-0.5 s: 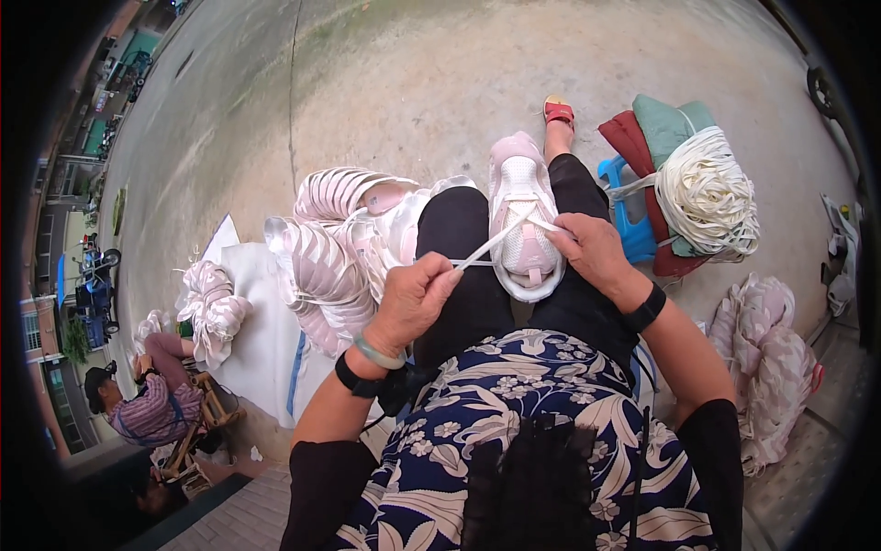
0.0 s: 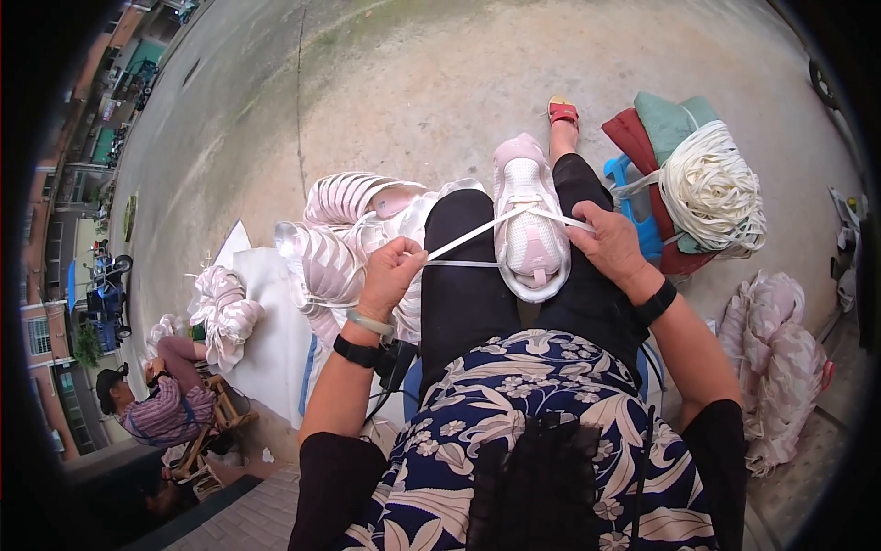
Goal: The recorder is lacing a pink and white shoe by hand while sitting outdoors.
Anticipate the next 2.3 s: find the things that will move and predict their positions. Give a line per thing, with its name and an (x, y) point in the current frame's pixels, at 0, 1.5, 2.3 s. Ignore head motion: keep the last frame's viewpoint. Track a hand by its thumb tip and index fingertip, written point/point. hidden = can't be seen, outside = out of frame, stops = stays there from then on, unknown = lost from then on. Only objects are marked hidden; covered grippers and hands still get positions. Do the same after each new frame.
left hand: (425, 256)/(422, 256) (378, 291)/(382, 304) (487, 196)/(487, 207)
right hand: (574, 228)/(579, 220) (672, 251)/(669, 247) (557, 184)/(552, 189)

